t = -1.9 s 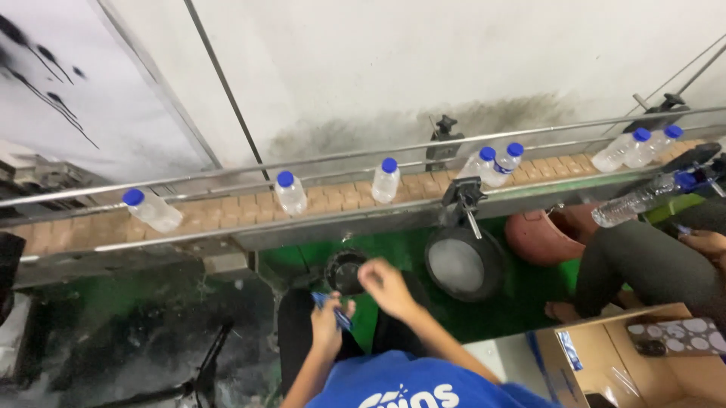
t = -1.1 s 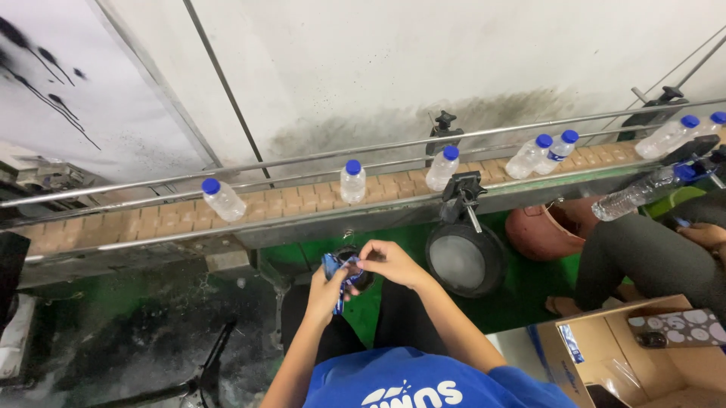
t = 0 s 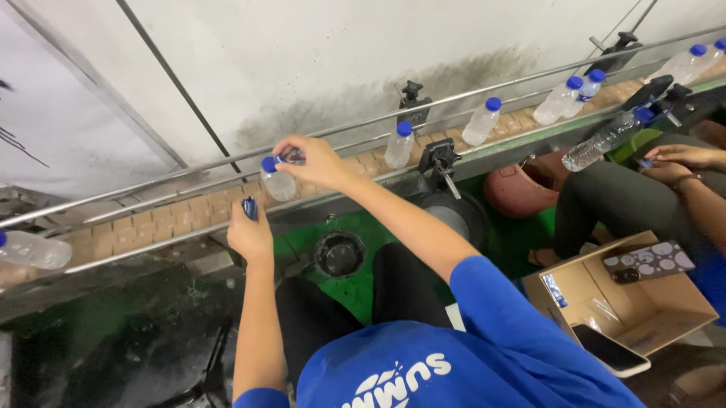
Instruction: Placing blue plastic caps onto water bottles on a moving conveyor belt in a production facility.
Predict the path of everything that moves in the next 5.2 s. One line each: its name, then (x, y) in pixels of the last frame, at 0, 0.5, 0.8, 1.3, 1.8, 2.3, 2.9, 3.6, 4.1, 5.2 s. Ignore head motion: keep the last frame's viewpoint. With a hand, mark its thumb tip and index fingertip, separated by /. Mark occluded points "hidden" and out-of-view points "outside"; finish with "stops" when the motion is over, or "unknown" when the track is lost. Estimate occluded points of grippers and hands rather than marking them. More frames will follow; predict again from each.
bundle of blue label sleeves: (250, 210) (254, 209) (254, 208) (251, 208) (308, 233) (317, 224) (321, 209) (318, 210) (305, 210) (301, 223)
blue label sleeve: (290, 156) (309, 159) (332, 157) (365, 153) (705, 4) stops
blue label sleeve: hidden hidden hidden hidden hidden hidden hidden (342, 138) (362, 147) (604, 51)
left hand: (260, 203)/(247, 207) (261, 202)/(251, 210) (263, 202)/(250, 208) (260, 203)/(247, 206) (314, 217)/(325, 234) (332, 211)/(331, 218) (335, 200)/(328, 203) (328, 201)/(328, 203) (304, 214)/(300, 198) (302, 223)/(293, 196)
right hand: (275, 167)/(274, 152) (307, 172)/(302, 152) (343, 171)/(329, 148) (377, 165)/(361, 141) (332, 286)/(313, 214) (324, 242)/(316, 175) (335, 188)/(337, 184) (342, 156)/(347, 150) (362, 155)/(354, 137) (357, 177)/(356, 174)

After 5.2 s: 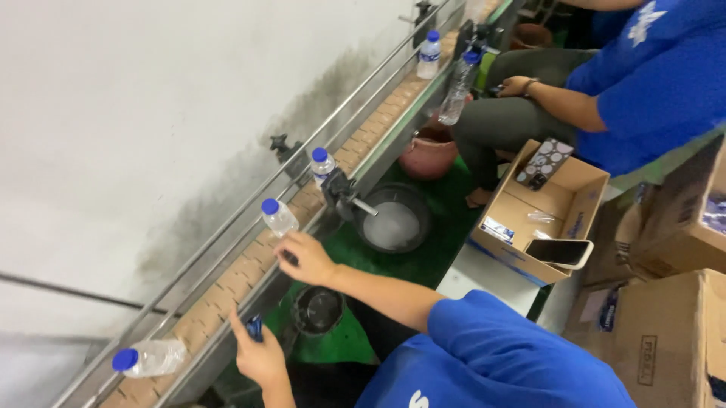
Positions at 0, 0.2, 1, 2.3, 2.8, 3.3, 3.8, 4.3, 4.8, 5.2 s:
bundle of blue label sleeves: (254, 329) (255, 324) (257, 320) hidden (262, 320) (353, 334) (340, 338) (333, 346) (330, 354) (340, 340)
right hand: (279, 257)/(276, 255) (278, 255)/(274, 255) (279, 255)/(274, 255) (280, 253)/(277, 255) (277, 252)/(272, 254) (278, 257)/(272, 259) (277, 262)/(271, 259) (343, 332)/(340, 333) (336, 340)/(337, 338) (337, 323)/(337, 326)

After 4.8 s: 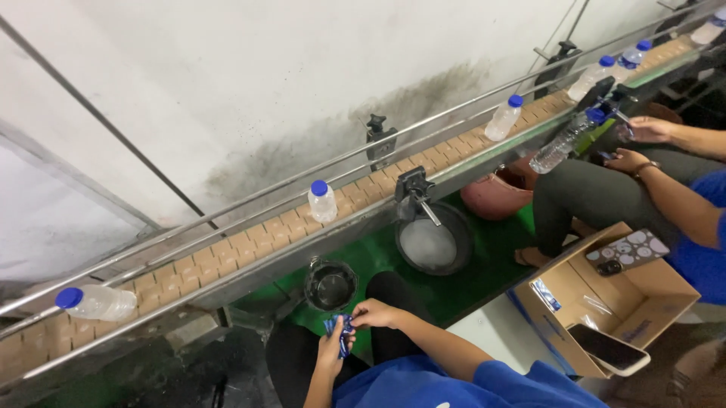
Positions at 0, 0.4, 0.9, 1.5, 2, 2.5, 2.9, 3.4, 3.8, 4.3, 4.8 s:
bundle of blue label sleeves: (337, 332) (350, 324) (327, 324) (180, 255) (186, 250) (191, 247) (192, 250) (190, 245) (229, 223) stops
blue label sleeve: (348, 322) (363, 321) (365, 312) (181, 259) (162, 257) (258, 243) (315, 220) (394, 164) (505, 86) stops
left hand: (342, 313)/(351, 322) (360, 327)/(364, 338) (338, 310)/(341, 322) (181, 248)/(173, 256) (192, 251)/(183, 256) (197, 248)/(187, 254) (199, 246)/(191, 257) (199, 234)/(193, 245) (241, 215)/(227, 218) stops
right hand: (348, 322)/(349, 321) (356, 308)/(355, 310) (362, 288)/(358, 288) (243, 230)/(243, 220) (261, 233)/(247, 213) (308, 224)/(289, 201) (338, 215)/(321, 193) (331, 189)/(335, 148) (297, 189)/(292, 162) (302, 186)/(292, 162) (304, 184)/(291, 162)

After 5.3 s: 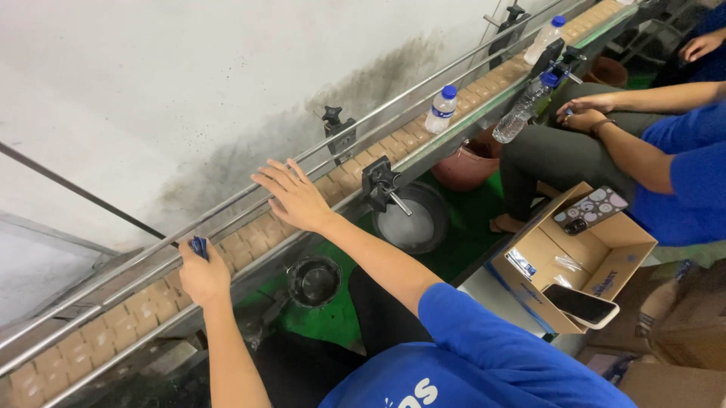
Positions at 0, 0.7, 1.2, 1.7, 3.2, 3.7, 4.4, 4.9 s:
bundle of blue label sleeves: (198, 247) (199, 243) (245, 225) (238, 220) (244, 225) (238, 226) (241, 226) (250, 223)
blue label sleeve: hidden hidden hidden hidden (268, 224) (274, 197) (263, 202) (263, 212)
left hand: (206, 244)/(193, 245) (211, 233)/(194, 238) (250, 214)/(256, 211) (251, 218)/(255, 215) (257, 216)/(254, 223) (260, 210)/(257, 220) (257, 211)/(257, 217) (268, 214)/(264, 223)
right hand: (269, 196)/(251, 177) (279, 201)/(259, 179) (279, 195)/(260, 178) (278, 195)/(259, 179) (268, 220)/(265, 217) (274, 192)/(278, 196) (271, 206)/(272, 203) (268, 220)/(269, 213)

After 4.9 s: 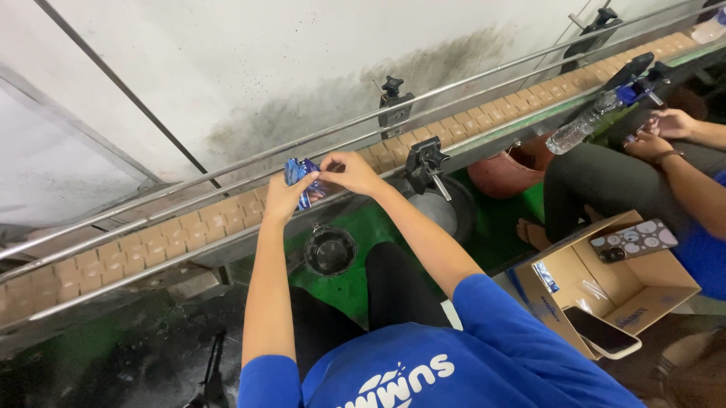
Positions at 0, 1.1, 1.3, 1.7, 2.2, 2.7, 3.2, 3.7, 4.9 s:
bundle of blue label sleeves: (299, 177) (280, 179) (277, 175) (283, 177) (284, 179) (281, 172) (283, 171) (289, 173) (359, 303)
blue label sleeve: (313, 169) (316, 155) (318, 155) (318, 154) (323, 154) (322, 161) (301, 182) (293, 199) (275, 198)
left hand: (318, 171)/(312, 180) (286, 155)/(294, 167) (286, 153)/(294, 167) (293, 161)/(277, 155) (288, 165)/(290, 159) (292, 166)/(278, 159) (295, 168)/(283, 162) (299, 171)/(284, 162) (368, 302)/(363, 293)
right hand: (316, 177)/(319, 171) (321, 170)/(324, 166) (321, 170)/(324, 166) (320, 168)/(324, 165) (321, 168)/(324, 164) (322, 170)/(326, 166) (326, 170)/(331, 168) (326, 177)/(331, 173) (278, 172)/(278, 159)

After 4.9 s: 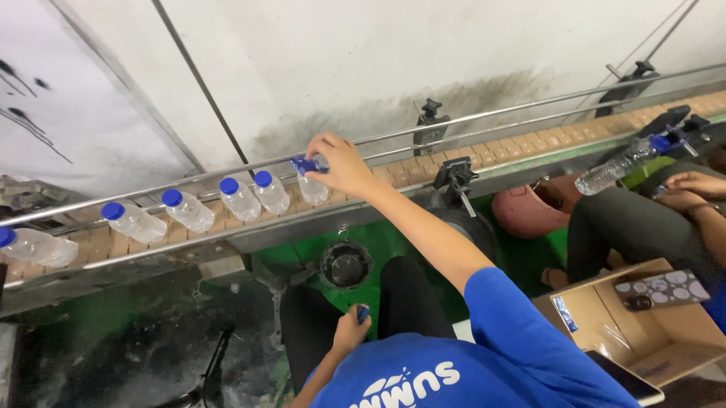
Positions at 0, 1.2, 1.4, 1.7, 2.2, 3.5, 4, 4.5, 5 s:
bundle of blue label sleeves: (362, 314) (363, 304) (355, 302) (350, 307) (354, 307) (358, 292) (360, 296) (355, 300) (345, 308)
blue label sleeve: (306, 165) (400, 140) (418, 146) (475, 158) stops
blue label sleeve: hidden hidden hidden hidden hidden (415, 143) (433, 149) (456, 147) (493, 152)
left hand: (371, 314)/(368, 305) (371, 310)/(364, 297) (363, 303)/(363, 300) (362, 305)/(363, 302) (366, 302)/(365, 304) (370, 288)/(369, 306) (371, 289)/(369, 305) (368, 293)/(366, 306) (352, 303)/(357, 301)
right hand: (306, 172)/(308, 160) (392, 179)/(376, 153) (405, 175)/(392, 145) (390, 217)/(391, 216) (364, 306)/(364, 304) (407, 151)/(409, 137) (433, 164)/(431, 140) (457, 157)/(455, 135) (408, 212)/(405, 209)

